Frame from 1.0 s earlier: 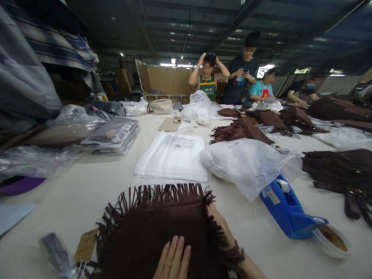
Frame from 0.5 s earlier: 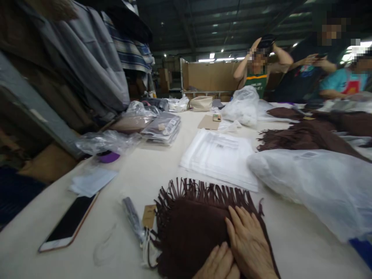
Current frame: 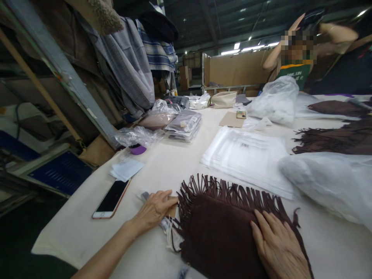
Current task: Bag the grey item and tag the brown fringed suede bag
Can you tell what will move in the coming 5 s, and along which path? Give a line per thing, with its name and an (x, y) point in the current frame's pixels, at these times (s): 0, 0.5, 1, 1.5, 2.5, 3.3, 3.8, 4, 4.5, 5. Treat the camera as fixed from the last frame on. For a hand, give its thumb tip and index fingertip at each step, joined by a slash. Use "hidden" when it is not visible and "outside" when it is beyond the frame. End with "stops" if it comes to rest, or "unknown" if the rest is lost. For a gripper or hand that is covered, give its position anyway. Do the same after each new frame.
brown fringed suede bag: (232, 232) (234, 235) (233, 238) (234, 240) (234, 242) (235, 245) (235, 244) (236, 243) (235, 237) (230, 229)
brown paper hang tag: (172, 209) (154, 223) (145, 230) hidden hidden outside outside outside outside hidden
plastic-wrapped grey strap: (156, 212) (149, 236) (122, 264) (121, 260) (151, 263) (146, 275) (123, 264) (125, 266) (173, 275) (175, 264)
left hand: (165, 207)/(177, 201) (143, 220)/(150, 219) (168, 258)/(177, 258) (167, 239)/(166, 252) (157, 261)/(162, 251) (166, 273)/(165, 263) (168, 238)/(172, 233) (171, 249)/(172, 257) (187, 245)/(193, 258) (182, 208)/(198, 198)
right hand: (269, 235)/(252, 224) (269, 235)/(252, 224) (268, 235)/(251, 225) (262, 232)/(254, 219) (258, 230)/(255, 216) (257, 230)/(255, 214) (257, 232)/(255, 215) (258, 233)/(255, 215) (266, 240)/(252, 227) (260, 234)/(253, 218)

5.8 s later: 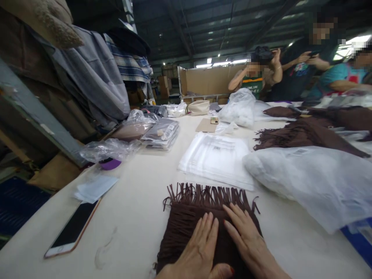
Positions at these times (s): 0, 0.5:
brown fringed suede bag: (206, 236) (212, 220)
left hand: (232, 274)/(216, 222) (174, 201)/(174, 210)
right hand: (228, 223)/(224, 207) (262, 209)/(254, 217)

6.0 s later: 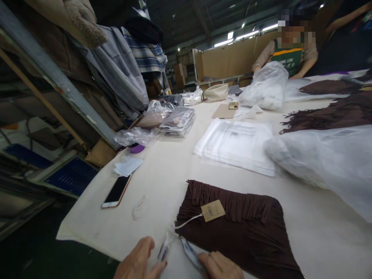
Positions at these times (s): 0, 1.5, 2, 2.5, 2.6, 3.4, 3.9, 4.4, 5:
brown fringed suede bag: (235, 229) (222, 198) hidden hidden hidden hidden hidden hidden (220, 190)
stack of clear plastic bags: (235, 145) (235, 145) (231, 141) (230, 146) (230, 146) (227, 145) (218, 142) stops
left hand: (161, 248)/(159, 245) (196, 183)/(204, 180) (205, 138)/(201, 138) (205, 151)/(201, 154) (206, 151)/(204, 154) (203, 154)/(205, 152) (203, 154)/(206, 147) (205, 146)/(205, 149) (180, 152)/(182, 156)

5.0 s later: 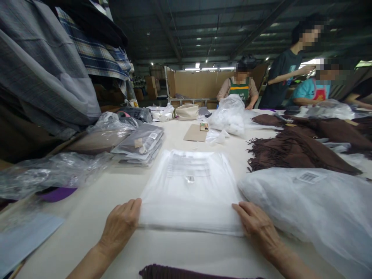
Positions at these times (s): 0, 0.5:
single clear plastic bag: (190, 195) (195, 204)
left hand: (133, 206)/(137, 210) (144, 223)/(139, 221)
right hand: (244, 213)/(233, 207) (252, 224)/(252, 223)

